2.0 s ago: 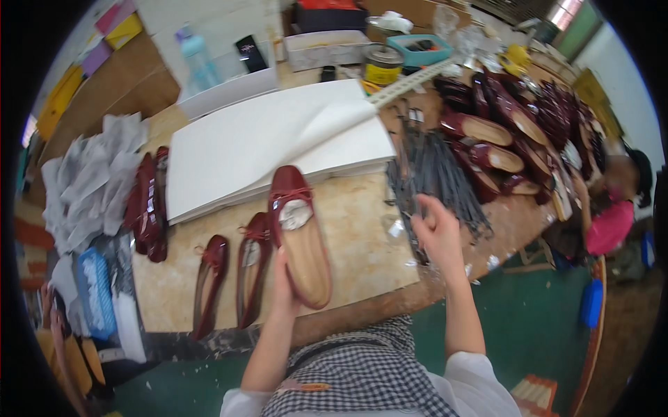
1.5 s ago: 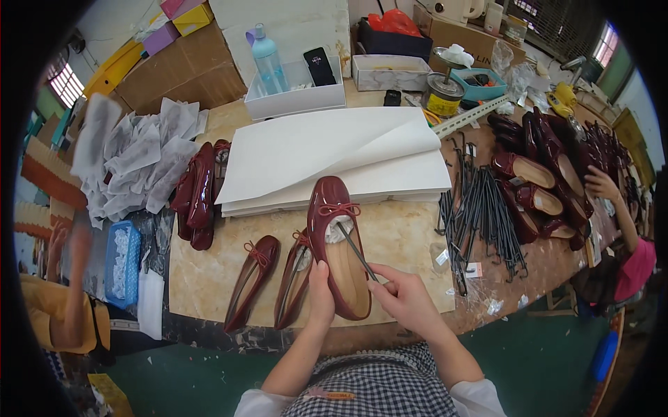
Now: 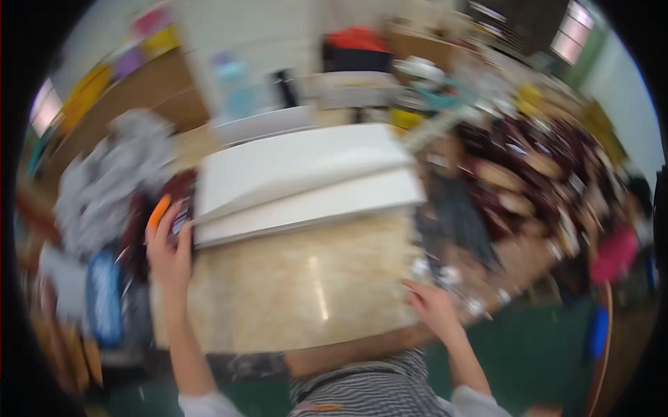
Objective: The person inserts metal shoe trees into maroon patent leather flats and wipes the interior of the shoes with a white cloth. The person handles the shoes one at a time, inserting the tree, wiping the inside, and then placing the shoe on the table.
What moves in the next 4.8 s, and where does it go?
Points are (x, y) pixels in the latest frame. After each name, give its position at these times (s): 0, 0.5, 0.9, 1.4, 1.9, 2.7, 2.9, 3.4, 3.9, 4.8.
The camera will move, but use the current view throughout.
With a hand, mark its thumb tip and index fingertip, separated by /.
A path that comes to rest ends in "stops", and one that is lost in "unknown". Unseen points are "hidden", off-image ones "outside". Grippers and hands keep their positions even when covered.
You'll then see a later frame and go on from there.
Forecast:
maroon patent flat: hidden (509, 206) (492, 198) (247, 306) (290, 297) stops
maroon patent flat: (495, 179) (495, 179) (506, 172) (331, 294) stops
maroon patent flat: (493, 218) (493, 218) (493, 218) (493, 218) (467, 236) (381, 269) (381, 269) (382, 273) (381, 274) (379, 277)
white tissue paper sheet: (297, 167) (297, 167) (297, 167) (297, 167) (297, 167) (400, 292) (378, 339) (381, 283) (375, 261) (378, 264)
left hand: (182, 229)/(174, 210) (367, 284)/(374, 272) (413, 296)/(417, 267) (251, 320)/(236, 301) (310, 304)/(306, 274) (402, 356)/(413, 338) (358, 326)/(357, 303) (409, 328)/(395, 311) (409, 325)/(393, 299) (341, 229)/(334, 224)
right hand: (411, 296)/(407, 283) (510, 213)/(513, 197) (503, 193)/(507, 193) (383, 300)/(387, 278) (441, 276)/(446, 270) (407, 297)/(391, 289) (388, 319)/(385, 292) (389, 287)/(385, 272) (380, 257)/(386, 235) (402, 289)/(404, 259)

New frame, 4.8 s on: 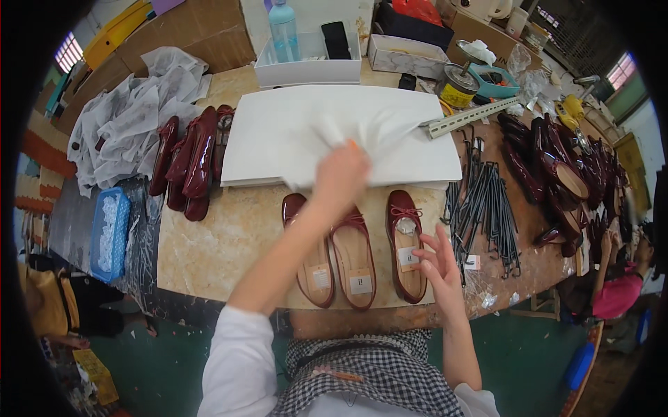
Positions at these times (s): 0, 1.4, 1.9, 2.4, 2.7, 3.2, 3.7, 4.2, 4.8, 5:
maroon patent flat: (310, 255) (310, 255) (310, 255) (310, 255) (302, 232) (310, 249) (306, 247) (321, 241) (313, 221) (310, 221)
maroon patent flat: (353, 256) (345, 243) (358, 254) stops
white tissue paper sheet: (342, 141) (344, 239) (354, 236) stops
white tissue paper sheet: hidden (336, 135) (335, 150) (320, 268) (330, 274) (313, 251) (296, 232) (321, 222) (312, 197) (308, 197)
dark shoe tree rod: hidden hidden hidden hidden hidden hidden hidden hidden (455, 235) (340, 234)
left hand: (373, 185)/(366, 178) (375, 295)/(358, 287) (370, 190)/(366, 176) (303, 244)/(298, 223) (327, 288)/(324, 270) (352, 304)/(340, 287) (345, 301)/(333, 285) (307, 265)/(341, 259) (277, 240)/(312, 225) (280, 242)/(301, 217)
right hand: (425, 259)/(431, 228) (349, 231)/(354, 200) (419, 256)/(420, 231) (330, 294)/(314, 255) (316, 253)/(318, 238) (309, 239)/(302, 204) (299, 230)/(295, 199) (459, 214)/(465, 215) (440, 255)/(446, 232) (366, 273)/(358, 247)

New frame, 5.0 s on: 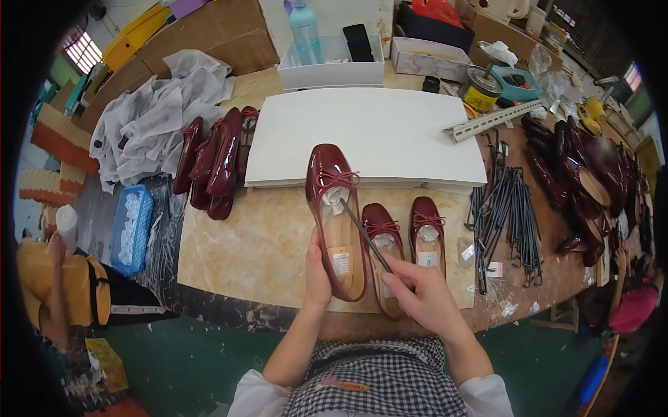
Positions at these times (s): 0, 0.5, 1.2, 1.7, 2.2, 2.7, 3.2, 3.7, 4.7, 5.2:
maroon patent flat: (336, 222) (335, 229) (299, 252) (266, 251) stops
maroon patent flat: (385, 255) (385, 255) (385, 255) (370, 260) (356, 233) (341, 226) (339, 238) (314, 243) (308, 253) (308, 253)
maroon patent flat: (428, 240) (428, 240) (428, 240) (428, 240) (428, 240) (428, 240) (428, 240) (428, 240) (362, 233) (363, 255)
white tissue paper sheet: (428, 234) (428, 234) (428, 234) (428, 234) (428, 234) (428, 234) (428, 234) (428, 234) (363, 208) hidden
white tissue paper sheet: (383, 242) (383, 242) (383, 242) (371, 240) (354, 204) (339, 201) (330, 209) hidden hidden hidden
white tissue paper sheet: (335, 198) (331, 207) (296, 223) hidden hidden hidden hidden hidden hidden hidden
dark shoe tree rod: (365, 236) (355, 223) (297, 254) (259, 254) stops
dark shoe tree rod: hidden hidden hidden (510, 233) (482, 268) (366, 240) (352, 221) (334, 234) (301, 258) (301, 258)
dark shoe tree rod: hidden hidden hidden hidden hidden hidden hidden (504, 231) (382, 231) (368, 266)
left hand: (306, 241)/(327, 218) (309, 259)/(329, 222) (294, 269)/(305, 257) (351, 267)/(355, 247) (330, 247)/(367, 245) (325, 244)/(337, 224) (325, 272)/(340, 236) (345, 272)/(327, 239) (361, 257)/(359, 230) (352, 284)/(343, 255)
right hand: (390, 275)/(383, 249) (369, 252)/(362, 228) (405, 267)/(402, 239) (505, 233)/(505, 235) (482, 264)/(475, 267) (385, 279)/(373, 252) (359, 256)/(358, 228) (496, 233)/(499, 233) (391, 258)/(391, 235) (394, 278)/(395, 250)

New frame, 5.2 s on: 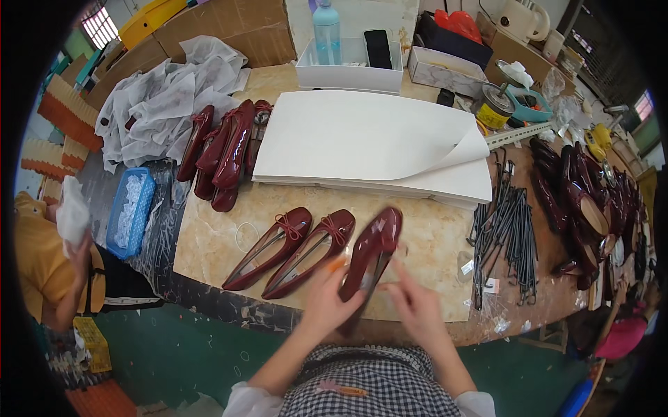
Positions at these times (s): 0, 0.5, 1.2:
maroon patent flat: (268, 248) (225, 140) hidden
maroon patent flat: (310, 253) (253, 146) hidden
maroon patent flat: (368, 261) (276, 182) hidden
left hand: (353, 288)/(347, 259) (234, 195)/(234, 177) (379, 276)/(385, 268)
right hand: (397, 286)/(400, 258) (427, 291)/(428, 275) (573, 217)/(580, 206)

